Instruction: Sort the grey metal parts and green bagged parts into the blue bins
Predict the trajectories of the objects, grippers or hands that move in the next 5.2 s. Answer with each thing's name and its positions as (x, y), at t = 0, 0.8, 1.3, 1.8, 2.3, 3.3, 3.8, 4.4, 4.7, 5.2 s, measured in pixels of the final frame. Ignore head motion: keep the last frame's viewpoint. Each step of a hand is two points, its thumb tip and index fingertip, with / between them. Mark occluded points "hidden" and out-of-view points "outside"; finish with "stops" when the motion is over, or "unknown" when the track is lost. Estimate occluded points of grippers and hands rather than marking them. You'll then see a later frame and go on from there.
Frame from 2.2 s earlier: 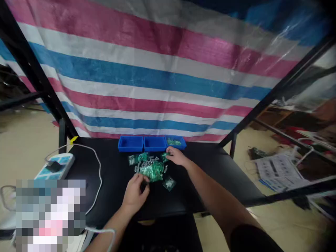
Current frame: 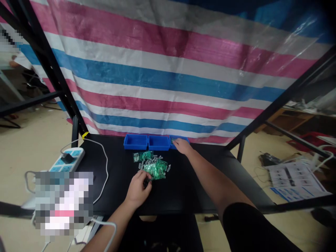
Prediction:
green bagged part: (161, 166) (161, 163) (188, 134) (179, 141) hidden hidden hidden hidden hidden hidden
green bagged part: (152, 169) (152, 169) (152, 169) (152, 169) (151, 169) (173, 142) (179, 140) hidden hidden hidden
green bagged part: (159, 174) (159, 174) (159, 174) (159, 174) (159, 174) (159, 174) (159, 172) (181, 140) (177, 142) (177, 142)
right hand: (174, 141)/(173, 143) (163, 161)/(161, 156) (184, 132)/(182, 131) (167, 151)/(167, 147) (149, 169)/(150, 166) (170, 148)/(171, 146) (159, 174)/(157, 169) (181, 139)/(179, 137) (176, 148)/(176, 142) (180, 151)/(179, 148)

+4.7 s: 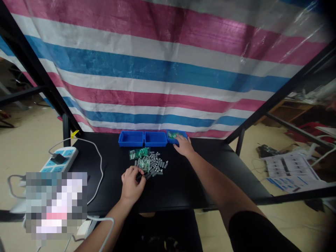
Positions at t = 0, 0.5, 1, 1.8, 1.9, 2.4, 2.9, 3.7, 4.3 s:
green bagged part: (143, 152) (143, 152) (143, 152) (143, 152) (143, 152) (143, 152) (143, 151) (155, 137) (172, 135)
left hand: (142, 176)/(143, 174) (142, 176)/(143, 174) (142, 177)/(144, 175) (144, 147)/(141, 138) (147, 146)/(145, 137) (141, 149)/(144, 146) (141, 156)/(146, 153) (156, 137)/(156, 136) (172, 135)/(172, 131)
right hand: (174, 144)/(174, 138) (178, 147)/(177, 143) (175, 146)/(174, 141) (172, 144)/(172, 144) (172, 144)/(173, 144) (173, 144)/(173, 144) (173, 144)/(173, 144) (175, 145)/(176, 143) (180, 144)/(181, 141)

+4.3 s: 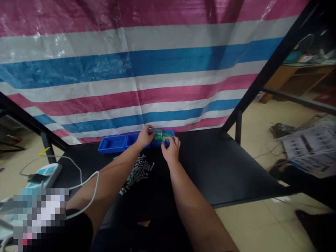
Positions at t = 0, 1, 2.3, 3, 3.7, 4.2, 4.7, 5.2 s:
green bagged part: (119, 161) (119, 161) (119, 161) (119, 161) (126, 157) (131, 154) stops
green bagged part: (131, 178) (131, 178) (131, 178) (131, 178) (140, 152) (169, 138) (162, 138) hidden
left hand: (155, 134)/(154, 129) (123, 154)/(125, 155) (114, 175)/(113, 166) (116, 161)/(112, 157) (139, 154)/(136, 148) (135, 155)/(130, 153) (132, 156)/(130, 153) (128, 156)/(130, 150)
right hand: (165, 142)/(165, 139) (161, 144)/(158, 143) (169, 137)/(168, 135) (168, 139)/(169, 134) (144, 152)/(141, 150) (171, 138)/(168, 135) (170, 137)/(168, 134) (168, 138)/(165, 137)

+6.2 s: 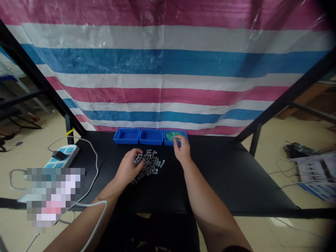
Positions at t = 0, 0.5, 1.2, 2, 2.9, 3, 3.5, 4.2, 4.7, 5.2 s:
pile of grey metal parts: (149, 164) (149, 164) (149, 164) (148, 163) (148, 159) (148, 158) (148, 157) stops
left hand: (144, 159)/(143, 154) (132, 181)/(135, 178) (141, 185)/(134, 161) (143, 178)/(144, 149) (148, 169)/(149, 153) (148, 167)/(149, 153) (143, 159)/(146, 153) (139, 152)/(141, 148) (142, 166)/(139, 148) (144, 164)/(145, 148)
right hand: (175, 141)/(173, 138) (179, 140)/(176, 139) (172, 144)/(173, 137) (147, 180)/(147, 150) (147, 164)/(145, 156) (147, 163)/(145, 155) (150, 160)/(147, 154) (152, 158)/(151, 150) (150, 166)/(155, 148) (147, 164)/(149, 148)

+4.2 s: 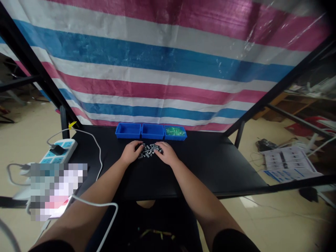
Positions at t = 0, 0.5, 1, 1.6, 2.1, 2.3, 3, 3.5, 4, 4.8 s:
left hand: (143, 145)/(144, 142) (147, 158)/(143, 142) (148, 157)/(148, 142) (147, 159)/(151, 143) (147, 159)/(150, 143) (149, 161)/(150, 143) (149, 157)/(149, 146) (148, 153)/(149, 147) (147, 153)/(148, 146) (146, 147)/(146, 143)
right hand: (155, 151)/(154, 144) (154, 158)/(157, 142) (151, 157)/(152, 142) (150, 158)/(149, 143) (147, 155)/(148, 140) (147, 156)/(147, 141) (157, 148)/(152, 144) (157, 148)/(155, 145) (156, 148)/(155, 145) (155, 146)/(154, 140)

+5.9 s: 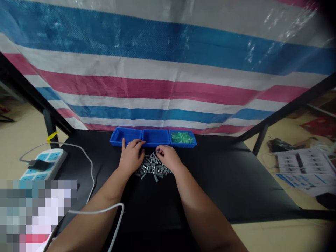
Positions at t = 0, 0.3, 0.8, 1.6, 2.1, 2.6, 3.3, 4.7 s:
small grey metal part: hidden hidden hidden hidden hidden hidden (154, 154) (160, 137)
left hand: (143, 150)/(147, 142) (143, 150)/(147, 142) (143, 151)/(146, 141) (142, 151)/(146, 141) (142, 150)/(146, 144) (150, 158)/(157, 151) (150, 158)/(153, 156) (148, 157)/(152, 156)
right hand: (158, 153)/(155, 151) (158, 152)/(155, 151) (157, 153)/(155, 153) (161, 146)/(160, 147) (156, 153)/(153, 150) (155, 155)/(153, 152) (155, 156)/(152, 153) (155, 156)/(155, 153)

